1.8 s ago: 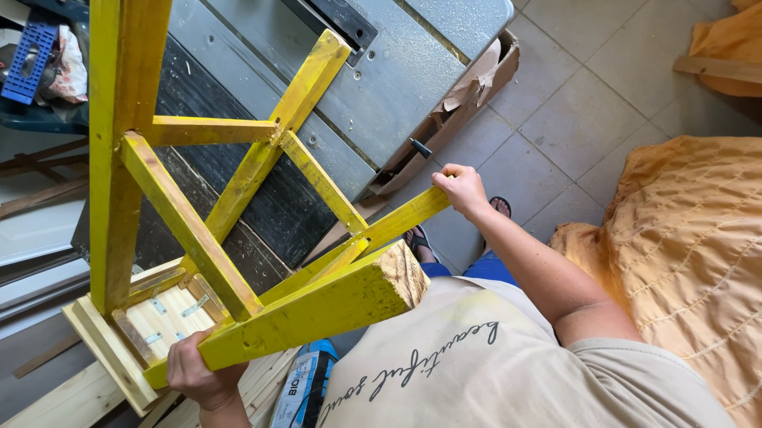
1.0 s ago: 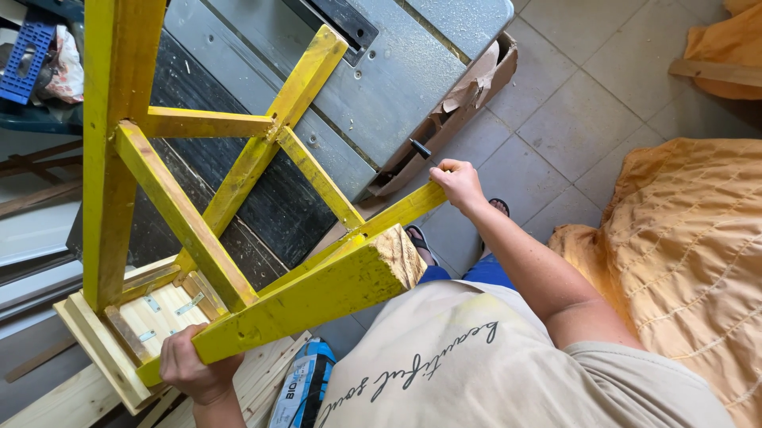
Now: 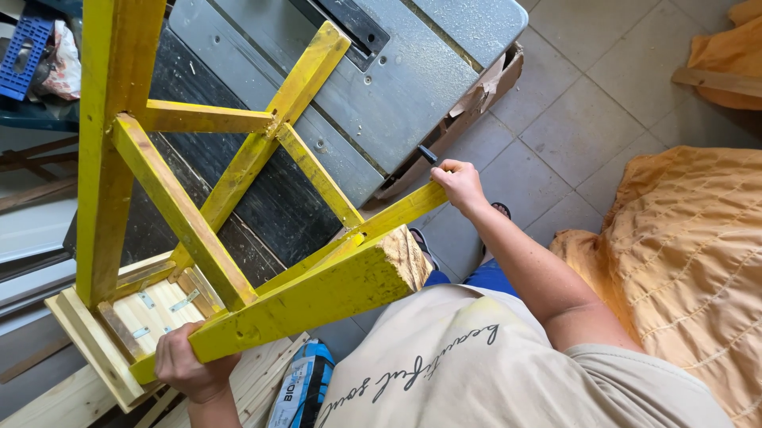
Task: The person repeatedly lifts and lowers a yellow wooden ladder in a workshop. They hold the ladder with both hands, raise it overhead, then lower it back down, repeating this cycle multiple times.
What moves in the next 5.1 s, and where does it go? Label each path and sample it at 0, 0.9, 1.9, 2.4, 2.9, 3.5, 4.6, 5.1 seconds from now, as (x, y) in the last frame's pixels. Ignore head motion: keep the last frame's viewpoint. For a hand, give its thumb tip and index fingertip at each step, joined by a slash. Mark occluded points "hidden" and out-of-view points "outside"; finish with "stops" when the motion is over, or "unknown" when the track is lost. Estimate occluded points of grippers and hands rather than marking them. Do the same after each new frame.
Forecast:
yellow wooden stool: (220, 212) (214, 203) (208, 199) (206, 195) (205, 191) (200, 187) (191, 289) (186, 272)
left hand: (232, 321)/(201, 329) (227, 316)/(193, 320) (223, 309)/(187, 314) (215, 310)/(185, 311) (213, 305)/(181, 309) (210, 296)/(177, 304) unknown
right hand: (438, 174)/(436, 185) (433, 166)/(428, 176) (428, 161)/(425, 172) (425, 159)/(423, 169) (423, 156)/(423, 165) (418, 153)/(418, 162) (279, 251)/(289, 258) (237, 236)/(211, 214)

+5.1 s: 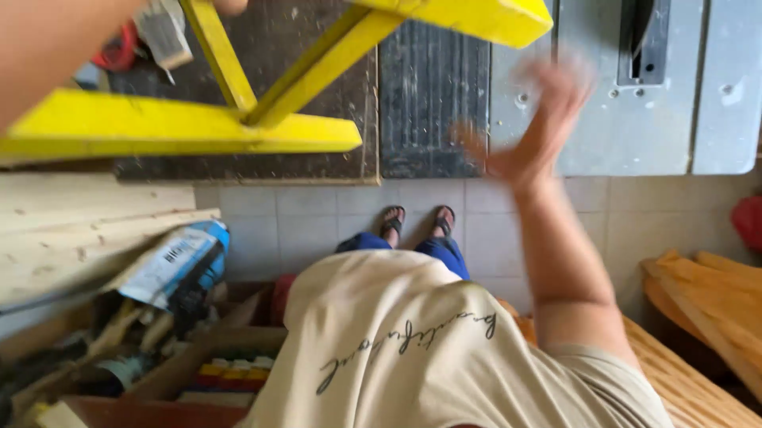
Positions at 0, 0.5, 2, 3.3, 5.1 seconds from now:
yellow wooden stool: (298, 80) (340, 60) (236, 59) (216, 61) (267, 19)
right hand: (452, 114)/(492, 81) (421, 105)/(427, 75) (343, 84)/(349, 67) (310, 57)/(315, 30) (285, 140)/(293, 112)

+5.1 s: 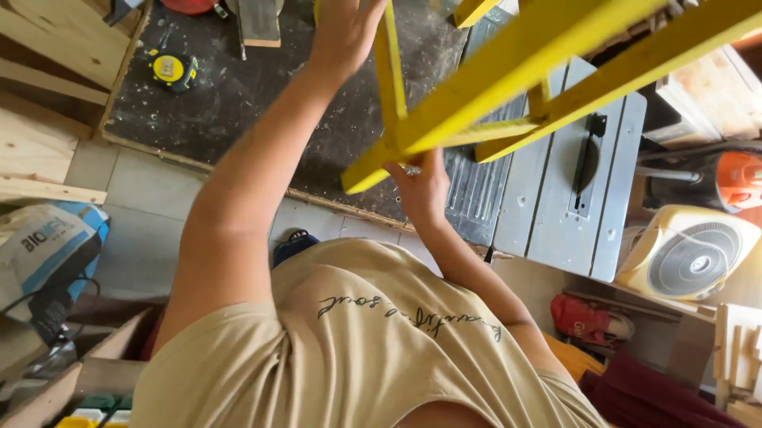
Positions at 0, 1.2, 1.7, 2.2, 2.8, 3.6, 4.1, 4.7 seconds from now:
yellow wooden stool: (488, 89) (374, 97) (372, 95) (385, 101) (487, 59) (473, 44) (491, 20) (462, 62)
right hand: (389, 170)/(413, 150) (461, 135)/(465, 117) (462, 134)/(468, 119) (464, 133)/(471, 127) (508, 109)/(525, 94) (504, 97)/(519, 45) (533, 79)/(550, 22) (486, 109)/(504, 91)

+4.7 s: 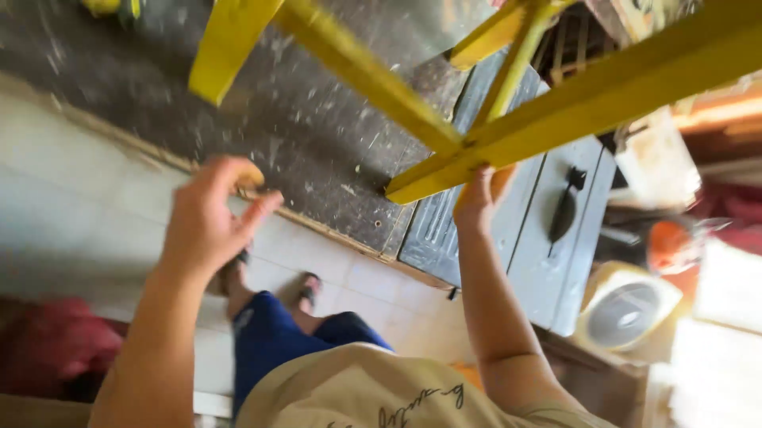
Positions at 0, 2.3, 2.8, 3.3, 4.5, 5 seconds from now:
yellow wooden stool: (476, 95) (517, 233) (520, 228) (597, 273) (515, 221) (521, 220)
left hand: (283, 199)/(261, 176) (468, 238)/(455, 213) (481, 256)/(462, 231) (479, 288)/(489, 232) (471, 316)/(465, 275) (486, 321)/(485, 277)

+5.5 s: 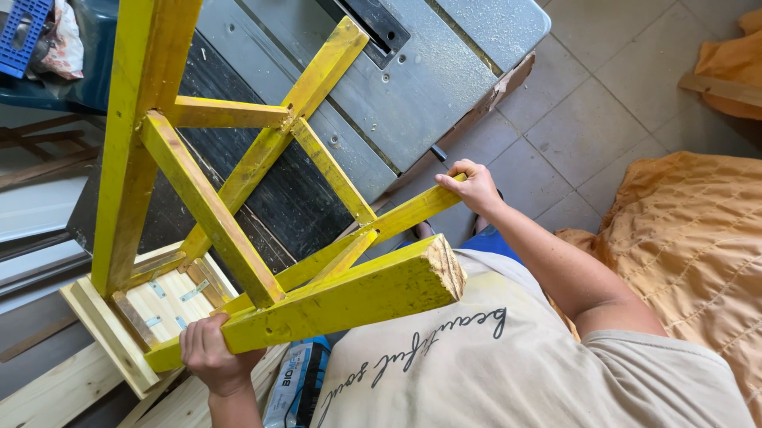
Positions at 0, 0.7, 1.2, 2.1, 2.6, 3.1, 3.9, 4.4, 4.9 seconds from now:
yellow wooden stool: (236, 214) (233, 208) (228, 203) (223, 197) (221, 193) (218, 191) (240, 226) (241, 221) (243, 217)
left hand: (266, 323)/(226, 321) (264, 320)/(224, 316) (256, 311)/(220, 310) (249, 304)/(214, 305) (249, 301)/(212, 301) (247, 297)/(211, 297) (271, 339)/(232, 336) (273, 336)/(232, 330) (271, 329)/(233, 326)
right hand: (437, 175)/(445, 185) (435, 171)/(444, 180) (431, 168)/(441, 176) (426, 163)/(436, 172) (424, 161)/(435, 170) (421, 157)/(433, 166) (440, 191)/(452, 201) (441, 186)/(454, 194) (442, 181)/(454, 190)

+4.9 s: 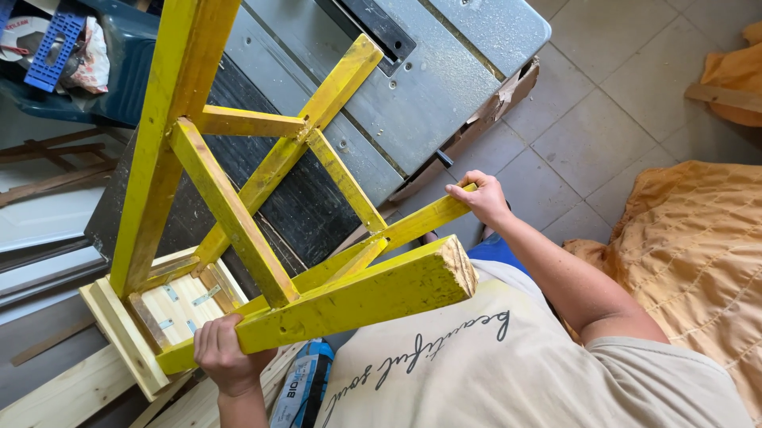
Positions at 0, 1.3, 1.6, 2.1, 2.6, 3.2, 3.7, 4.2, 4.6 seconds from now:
yellow wooden stool: (252, 216) (241, 207) (239, 204) (236, 199) (232, 193) (210, 191) (172, 255) (130, 269) (201, 236)
left hand: (277, 327)/(240, 324) (267, 311)/(231, 311) (264, 309)/(230, 309) (265, 302)/(228, 303) (256, 296)/(224, 297) (219, 304)/(189, 303) unknown
right hand: (447, 185)/(460, 194) (439, 175)/(450, 185) (439, 173)/(450, 184) (436, 167)/(448, 177) (431, 161)/(443, 169) (415, 173)/(429, 179) (292, 298)/(280, 272) (263, 215)/(232, 168) (314, 209)/(307, 184)

